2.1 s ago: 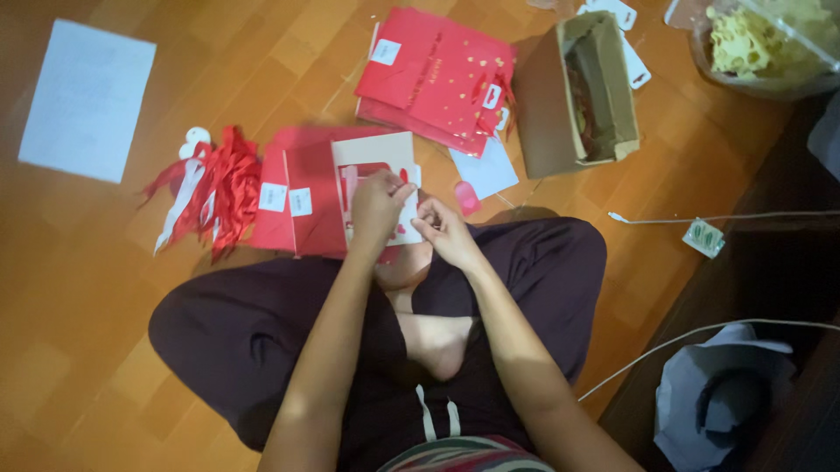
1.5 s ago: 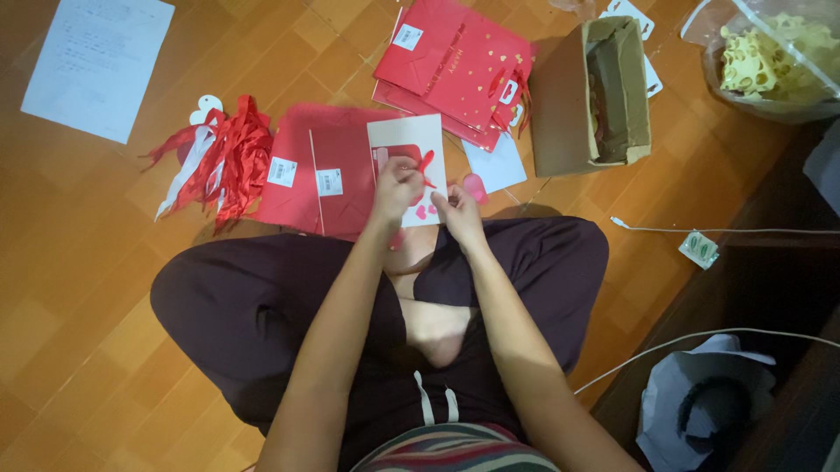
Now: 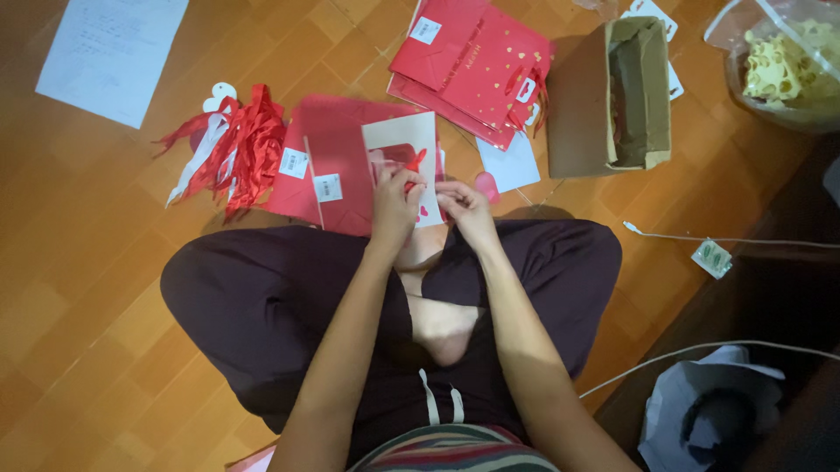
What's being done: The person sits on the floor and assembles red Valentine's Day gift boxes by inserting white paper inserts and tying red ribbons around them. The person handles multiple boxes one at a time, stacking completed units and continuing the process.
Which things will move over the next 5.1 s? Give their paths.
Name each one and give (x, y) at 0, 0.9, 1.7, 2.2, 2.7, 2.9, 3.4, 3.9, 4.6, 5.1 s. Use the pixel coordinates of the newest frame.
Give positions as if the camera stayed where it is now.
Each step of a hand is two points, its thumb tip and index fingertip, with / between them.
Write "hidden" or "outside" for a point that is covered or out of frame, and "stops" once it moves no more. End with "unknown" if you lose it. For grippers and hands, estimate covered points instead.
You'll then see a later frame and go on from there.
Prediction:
red gift bag with white and pink printed panel: (371, 177) (385, 184) (384, 175) (376, 183) (378, 193) (379, 193) (384, 190) (387, 189) (386, 194) (395, 192)
red ribbon handle: (415, 161) (428, 170) (421, 169) (405, 163) (404, 162) (434, 176) (469, 160) (489, 165) (489, 165) (500, 168)
left hand: (421, 186)/(419, 181) (440, 200)/(435, 186) (427, 193)/(430, 182) (389, 167)/(372, 150) (427, 187)/(422, 176) (415, 180)/(412, 172) (431, 186)/(425, 172) (430, 187)/(430, 183) (424, 176)/(423, 176) (198, 134)/(186, 131)
right hand: (439, 196)/(434, 188) (450, 190)/(447, 189) (440, 192)/(435, 196) (435, 200)/(436, 185) (434, 187)/(433, 172) (439, 186)/(439, 186) (469, 173)/(464, 168) (442, 186)/(439, 179) (466, 181)/(458, 178) (509, 177)/(530, 163)

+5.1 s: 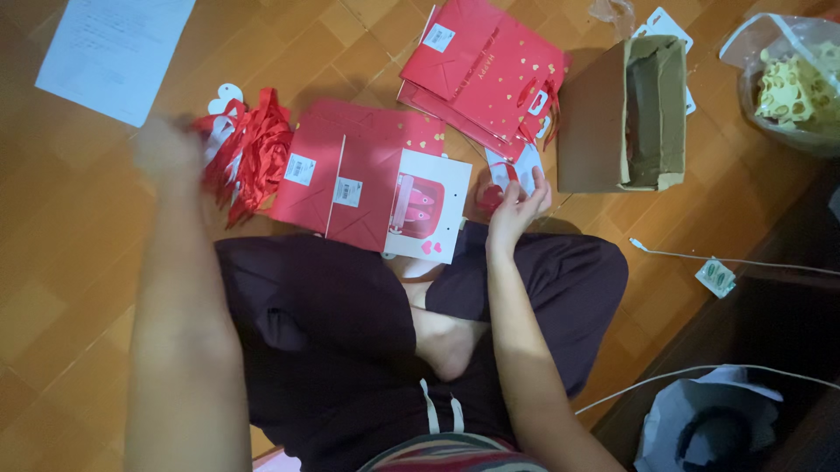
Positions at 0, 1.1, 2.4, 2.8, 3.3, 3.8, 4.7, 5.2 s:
white ribbon handle: hidden (441, 194) (535, 192) (592, 201) (540, 197) (498, 209) (511, 214) (510, 214)
red ribbon handle: hidden (435, 153) (424, 171) (457, 138) (500, 169) stops
white ribbon handle: hidden (431, 127) (322, 128) (382, 159) (490, 171) stops
left hand: (198, 129)/(186, 126) (424, 168)/(422, 168) (323, 142)/(319, 129) (437, 175)/(442, 147) (515, 205)/(516, 177) (479, 214)/(471, 195) (441, 196)/(439, 196) (438, 197)/(442, 192)
right hand: (516, 183)/(537, 169) (463, 178)/(448, 174) (608, 194)/(613, 192) (689, 216)/(703, 212) (561, 196)/(558, 192) (520, 180)/(517, 177) (454, 207)/(457, 203) (453, 205)/(458, 200)

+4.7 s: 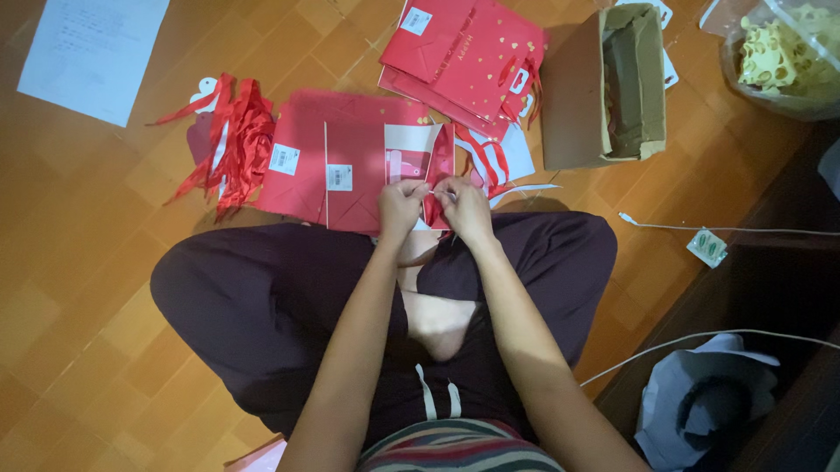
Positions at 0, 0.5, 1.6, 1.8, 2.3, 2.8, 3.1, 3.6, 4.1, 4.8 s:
white ribbon handle: (496, 198) (495, 198) (496, 200) (429, 181) (379, 197) (377, 200) (375, 179) (442, 240) stops
left hand: (426, 184)/(424, 184) (423, 185)/(428, 180) (429, 188)/(429, 188) (403, 169)/(404, 165) (321, 136)/(326, 132) (316, 144)/(314, 134) (301, 146)/(300, 134) (415, 165)/(416, 156) (429, 172)/(421, 166) (424, 174)/(422, 164)
right hand: (439, 194)/(442, 190) (438, 192)/(442, 187) (435, 197)/(430, 178) (441, 195)/(432, 185) (435, 197)/(431, 178) (434, 188)/(433, 188) (424, 193)/(433, 199) (441, 180)/(458, 154) (433, 187)/(432, 171) (434, 188)/(434, 163)

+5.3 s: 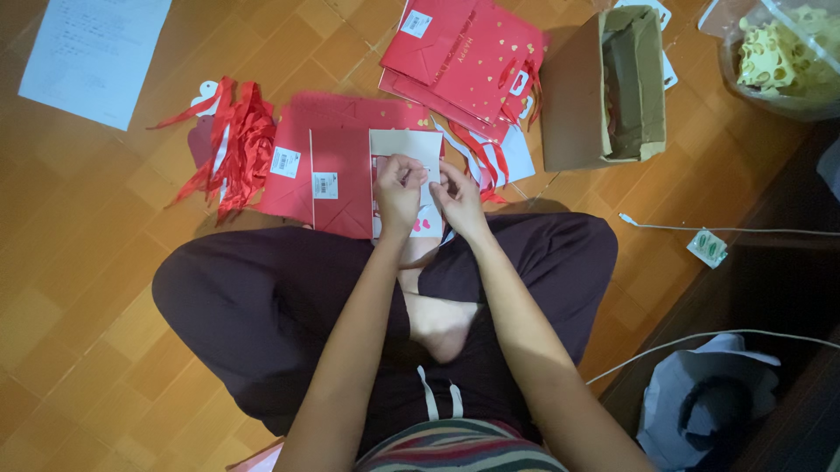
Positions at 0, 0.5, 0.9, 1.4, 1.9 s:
white ribbon handle: (445, 237) (445, 237) (450, 232) (451, 232) (458, 167)
left hand: (419, 169)/(417, 169) (419, 172)/(418, 170) (427, 181)/(429, 178) (440, 185)/(437, 181) (409, 169)/(403, 169)
right hand: (433, 186)/(431, 163) (433, 188)/(432, 163) (444, 181)/(435, 175) (442, 182)/(440, 187) (520, 158)/(512, 161)

